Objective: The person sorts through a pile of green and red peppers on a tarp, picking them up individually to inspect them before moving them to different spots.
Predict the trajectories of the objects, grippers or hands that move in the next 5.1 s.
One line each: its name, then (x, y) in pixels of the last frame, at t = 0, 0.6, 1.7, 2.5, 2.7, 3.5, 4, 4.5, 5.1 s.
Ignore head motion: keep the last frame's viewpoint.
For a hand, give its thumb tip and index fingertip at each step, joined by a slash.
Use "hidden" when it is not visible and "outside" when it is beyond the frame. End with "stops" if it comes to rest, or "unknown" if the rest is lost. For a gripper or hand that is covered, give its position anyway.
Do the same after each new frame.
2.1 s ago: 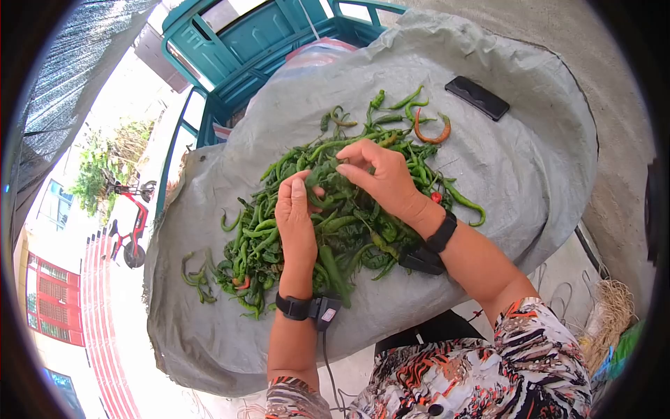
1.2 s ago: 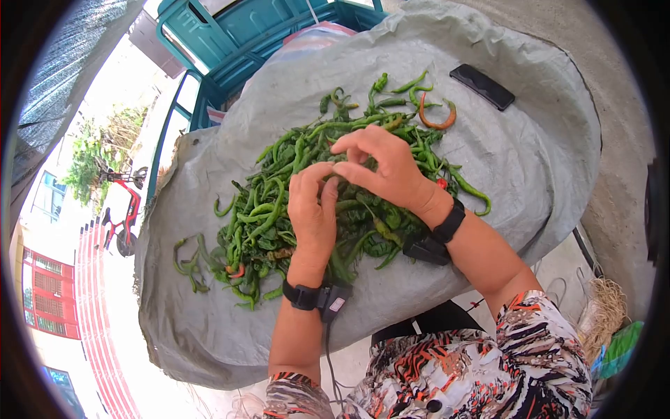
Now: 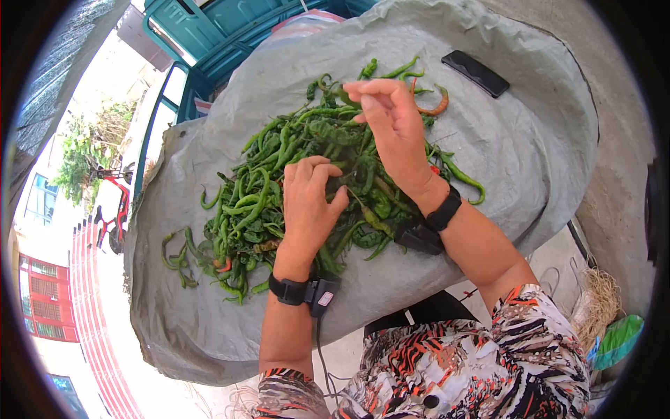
slender green pepper: hidden hidden (285, 180) (310, 103) (320, 109) (320, 109) hidden hidden hidden
broad dark green pepper: hidden hidden hidden hidden hidden (287, 158) (326, 94) hidden hidden
brownish green pepper: hidden hidden hidden hidden hidden (304, 183) (297, 178) (289, 172) (315, 89)
left hand: (339, 186)/(337, 168) (322, 172)/(299, 151) (275, 169)/(258, 151) (300, 176)/(287, 152) (306, 180)/(297, 156) (254, 174)/(251, 158) (323, 191)/(318, 168) (265, 166)/(264, 153) (310, 169)/(299, 163)
right hand: (362, 101)/(362, 84) (320, 163)/(317, 154) (322, 159)/(325, 152) (338, 119)/(336, 118) (340, 117)/(336, 111) (319, 170)/(320, 161) (338, 123)/(337, 105) (318, 172)/(313, 156) (344, 114)/(345, 98)

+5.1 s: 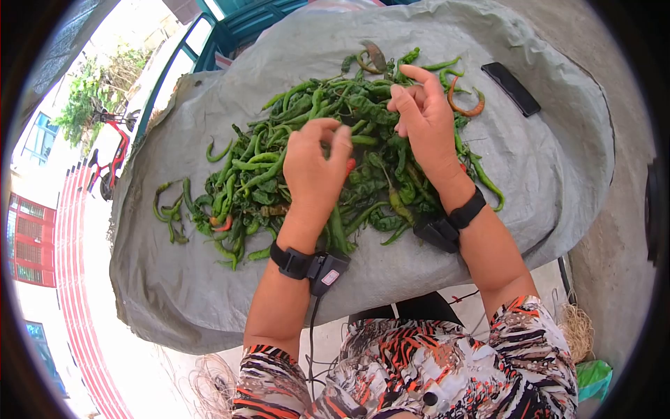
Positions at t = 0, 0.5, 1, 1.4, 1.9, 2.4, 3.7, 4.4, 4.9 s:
brownish green pepper: (374, 56) (373, 72) (373, 72) (373, 72) (373, 72) (373, 72) (373, 72) hidden hidden
light green bumpy pepper: hidden (324, 166) (341, 139) (336, 141) (330, 128) (325, 125) (379, 57) (357, 71) (357, 71)
left hand: (345, 136)/(334, 128) (306, 114)/(307, 126) (311, 117)/(312, 118) (325, 122)/(324, 121) (318, 145)/(311, 132) (307, 138)/(307, 114) (335, 135)/(330, 119) (309, 119)/(316, 119) (296, 118)/(307, 116)
right hand: (396, 89)/(398, 74) (367, 130)/(363, 116) (347, 161)/(346, 138) (351, 150)/(342, 135) (361, 151)/(351, 143) (371, 147)/(362, 149) (386, 98)/(391, 81) (354, 142)/(349, 120) (353, 153)/(352, 137)

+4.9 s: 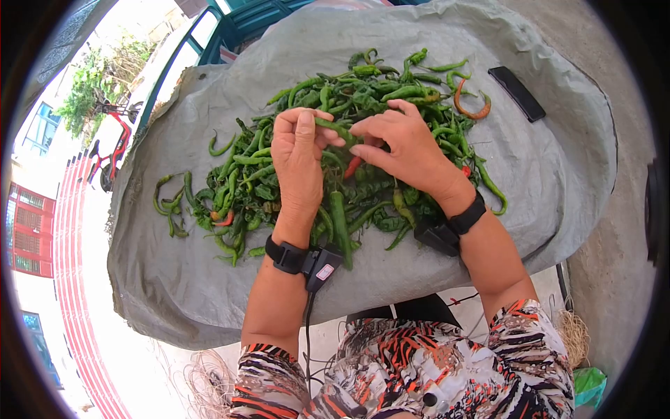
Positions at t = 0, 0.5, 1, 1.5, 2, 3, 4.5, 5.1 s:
thin green pepper: (337, 129) (381, 78) (392, 65) hidden hidden hidden hidden hidden
small dark green pepper: hidden hidden (338, 110) (389, 92) hidden hidden hidden hidden
curved bright green pepper: hidden hidden hidden hidden (372, 138) (354, 127) hidden hidden
left hand: (303, 114)/(314, 112) (339, 126)/(327, 108) (330, 123)/(326, 112) (357, 136)/(351, 117) (361, 152)/(360, 133) (322, 122)/(318, 115) (338, 135)/(334, 118) (315, 140)/(311, 131)
right hand: (359, 152)/(359, 135) (379, 107)/(390, 115) (374, 118)/(376, 106) (404, 96)/(402, 84) (392, 103)/(389, 90) (379, 116)/(374, 95) (393, 102)/(400, 78) (366, 136)/(359, 114)

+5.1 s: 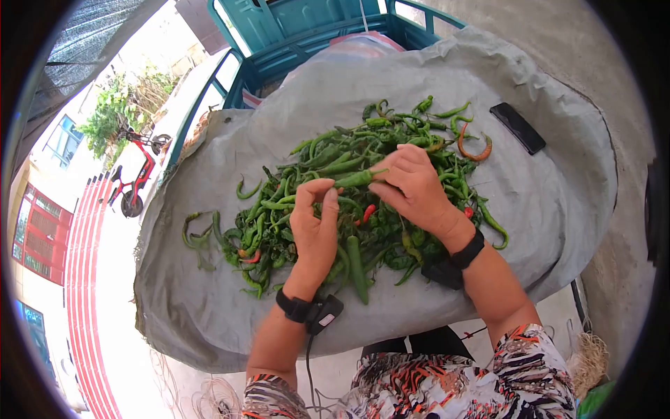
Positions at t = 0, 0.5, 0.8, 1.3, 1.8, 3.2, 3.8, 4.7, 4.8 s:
long thick green pepper: (357, 268) (357, 268) (357, 268) (357, 268) (357, 268) (357, 268) (357, 268) (356, 219) (356, 218)
tapered green pepper: (356, 179) (356, 187) (385, 131) hidden hidden hidden hidden hidden hidden
long hooked green pepper: hidden hidden hidden (322, 198) (337, 180) hidden hidden hidden hidden
left hand: (333, 192)/(330, 184) (329, 200)/(328, 188) (334, 212)/(344, 189) (324, 201)/(318, 188) (325, 196)/(308, 178) (354, 213)/(342, 190) (361, 217)/(348, 197) (367, 228)/(350, 199) (366, 224)/(348, 197)
right hand: (376, 187)/(370, 170) (378, 176)/(374, 169) (419, 137)/(418, 123) (372, 193)/(371, 171) (373, 187)/(369, 172) (366, 199)/(362, 182) (376, 180)/(372, 178) (369, 198)/(364, 196) (371, 193)/(367, 194)

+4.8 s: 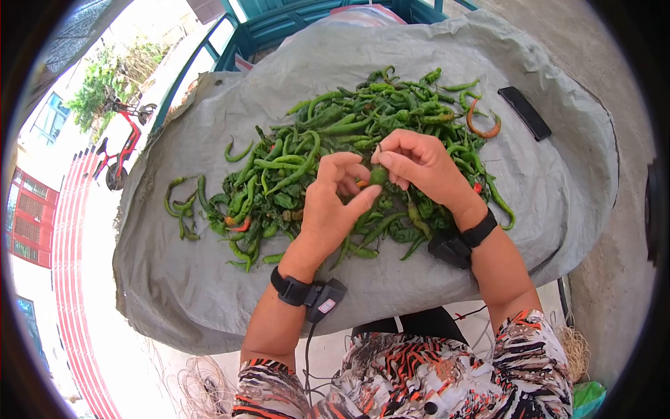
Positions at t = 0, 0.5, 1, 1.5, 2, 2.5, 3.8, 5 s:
long thick green pepper: (378, 176) (381, 117) hidden hidden hidden hidden hidden hidden
plump dark green pepper: hidden hidden hidden (380, 163) (384, 129) hidden hidden hidden
left hand: (374, 190)/(356, 159) (372, 186)/(332, 130) (383, 203)/(389, 172) (377, 194)/(382, 179) (370, 184)/(358, 151) (368, 195)/(371, 185) (329, 157)/(308, 128) (339, 166)/(322, 139)
right hand: (384, 155)/(377, 156) (440, 106)/(431, 103) (400, 131)/(396, 113) (400, 130)/(394, 118) (412, 122)/(405, 113) (389, 170)/(396, 160) (376, 172)/(375, 159) (376, 205)/(377, 172)

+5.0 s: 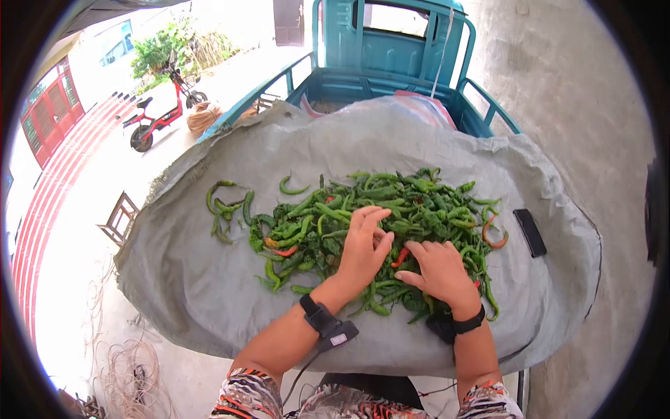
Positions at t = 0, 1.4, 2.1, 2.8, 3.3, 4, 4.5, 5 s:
medium green pepper: hidden (416, 240) (397, 234) hidden hidden hidden hidden hidden
small wrinkled green pepper: hidden hidden hidden (416, 244) (405, 226) hidden hidden hidden
small plump green pepper: hidden hidden hidden hidden hidden (422, 236) (397, 209) hidden
left hand: (390, 236)/(388, 212) (403, 251)/(407, 235) (387, 234)/(388, 219) (403, 244)/(401, 241) (389, 227)/(390, 215) (406, 252)/(406, 240) (389, 229)/(384, 218) (392, 241)/(392, 216)
right hand: (403, 275)/(411, 250) (433, 230)/(413, 227) (412, 279)/(407, 266) (423, 248)/(422, 234) (410, 258)/(417, 213) (419, 243)/(420, 227) (429, 235)/(429, 226) (421, 250)/(410, 235)

